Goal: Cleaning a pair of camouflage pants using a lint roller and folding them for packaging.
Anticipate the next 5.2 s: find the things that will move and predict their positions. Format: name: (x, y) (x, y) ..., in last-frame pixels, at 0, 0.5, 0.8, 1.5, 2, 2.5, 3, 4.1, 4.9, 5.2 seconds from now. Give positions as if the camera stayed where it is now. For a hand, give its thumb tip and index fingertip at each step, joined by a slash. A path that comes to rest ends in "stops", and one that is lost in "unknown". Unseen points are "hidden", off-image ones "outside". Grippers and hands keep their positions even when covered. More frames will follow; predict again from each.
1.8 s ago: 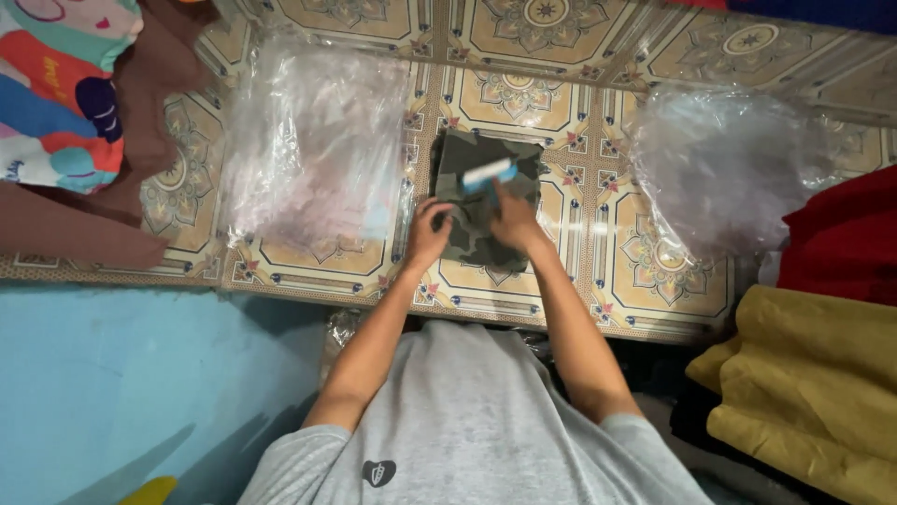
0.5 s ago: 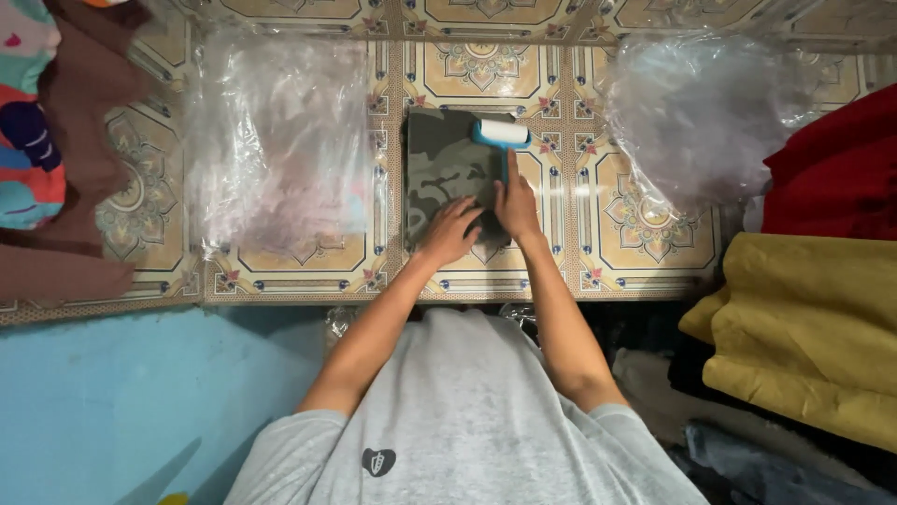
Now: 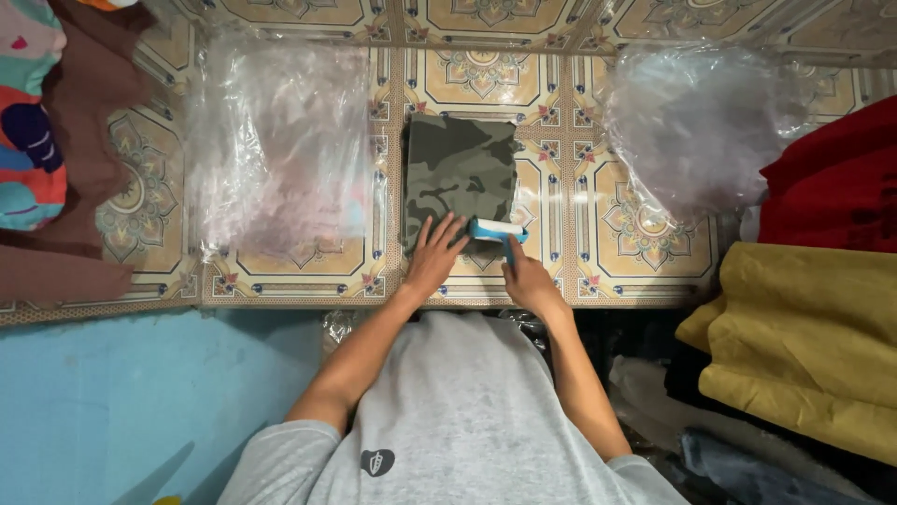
blue and white lint roller: (500, 236) (498, 203) (486, 213) (466, 180) (428, 132) (537, 180) (546, 161) stops
folded camouflage pants: (460, 182) (451, 159) (452, 160) (444, 157) (444, 157) (449, 163) (445, 167) (455, 150) (450, 156) (450, 156)
clear plastic bag: (283, 147) (283, 147) (283, 147) (283, 147) (283, 147) (283, 147) (283, 147) (283, 147) (265, 138) (260, 139)
left hand: (452, 256)/(467, 236) (458, 225)/(464, 209) (410, 216)/(417, 205) (398, 216)/(393, 193) (415, 212)/(398, 191) (420, 199)/(395, 192) (423, 211)/(406, 198) (293, 218)/(297, 208) (260, 201)/(261, 199) (282, 193)/(269, 181)
right hand: (505, 267)/(509, 237) (516, 236)/(508, 206) (521, 230)/(497, 216) (487, 205)/(471, 183) (455, 162)/(432, 133) (548, 214)/(549, 185) (501, 196)/(516, 170) (384, 193)/(387, 157) (278, 182)/(290, 189) (282, 158)/(274, 159)

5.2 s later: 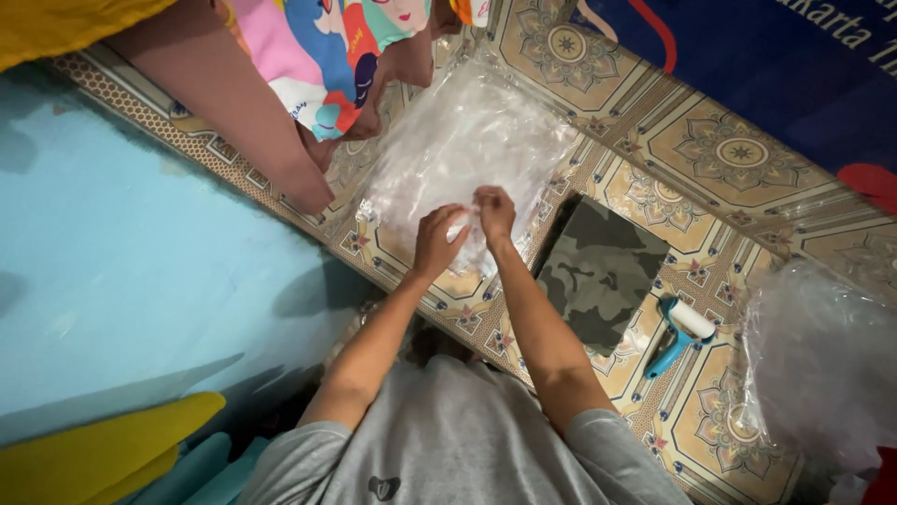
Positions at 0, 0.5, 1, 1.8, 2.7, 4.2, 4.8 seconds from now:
folded camouflage pants: (600, 275) (600, 275) (600, 275) (600, 275) (586, 293) (594, 287) (596, 288)
clear plastic bag: (469, 166) (493, 175) (635, 242) (628, 291) (630, 273) (563, 277) (579, 277)
left hand: (470, 228)/(470, 213) (506, 251)/(479, 205) (522, 272)/(524, 241) (622, 314)/(628, 312) (632, 236)/(628, 231) (572, 298)/(569, 306) (567, 263)/(567, 245)
right hand: (480, 195)/(473, 191) (541, 176)/(538, 185) (669, 278)/(665, 278) (707, 352)/(707, 343) (617, 334)/(639, 346) (590, 317)/(618, 296) (551, 314)/(620, 296)

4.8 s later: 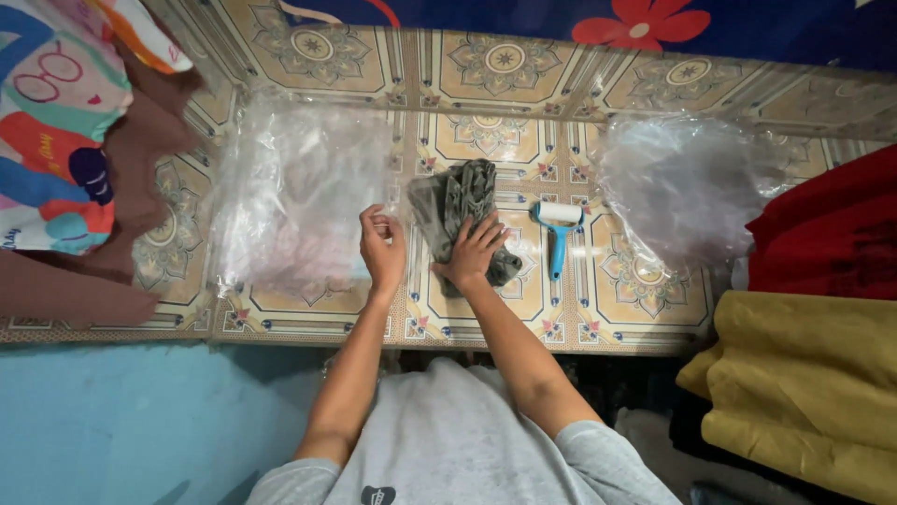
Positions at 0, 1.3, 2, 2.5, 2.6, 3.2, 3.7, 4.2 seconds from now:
folded camouflage pants: (461, 222) (529, 203) (476, 257) (479, 248) (478, 249) (474, 236) (484, 236) (473, 243)
clear plastic bag: (425, 224) (450, 217) (455, 235) (453, 231) (454, 232) (455, 226) (466, 223) (458, 223)
left hand: (393, 222)/(382, 207) (403, 204)/(403, 200) (441, 198)/(440, 195) (437, 228)/(443, 223) (442, 229)/(449, 224) (478, 243)/(483, 215) (430, 220)/(426, 215) (404, 205)/(393, 206)
right hand: (433, 269)/(473, 216) (511, 248)/(558, 228) (511, 305)/(501, 264) (498, 288)/(501, 251) (495, 286)/(500, 251) (493, 274)/(497, 240) (494, 273)/(508, 239) (485, 274)/(504, 246)

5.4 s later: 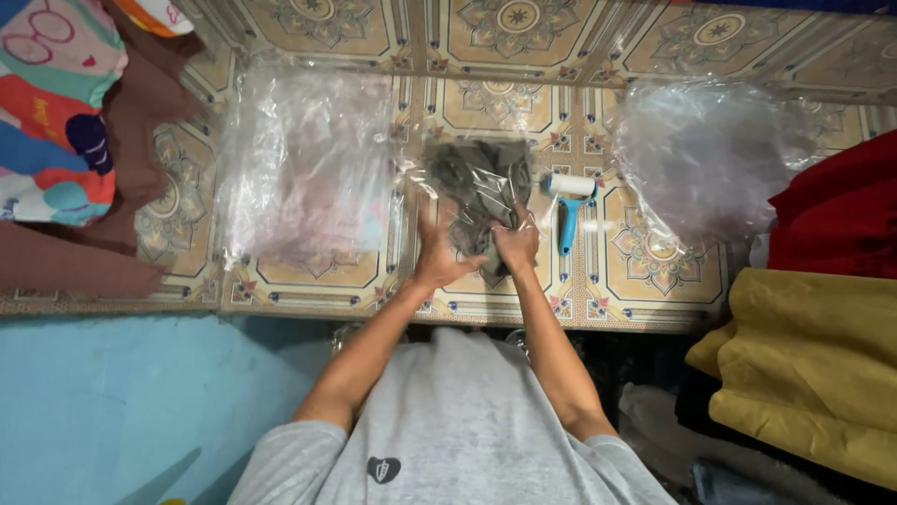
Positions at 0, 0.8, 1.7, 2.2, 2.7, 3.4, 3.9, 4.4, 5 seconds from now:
folded camouflage pants: (479, 199) (474, 188) (481, 186) (473, 190) (469, 175) (469, 175) (469, 175) (470, 191) (470, 212)
clear plastic bag: (472, 194) (474, 192) (479, 193) (473, 197) (469, 191) (470, 191) (467, 178) (471, 196) (470, 213)
left hand: (489, 259)/(456, 204) (425, 215)/(413, 206) (515, 230)/(520, 230) (479, 278)/(488, 266) (474, 276)/(484, 267) (460, 252)/(432, 241) (416, 249)/(420, 249) (456, 227)/(454, 198) (465, 209)/(457, 180)
right hand: (488, 225)/(508, 200) (482, 197)/(522, 178) (510, 182)/(533, 171) (486, 260)/(497, 216) (495, 232)/(496, 192) (472, 227)/(492, 188) (515, 188)/(518, 180) (473, 235)/(485, 204) (466, 206)/(488, 174)

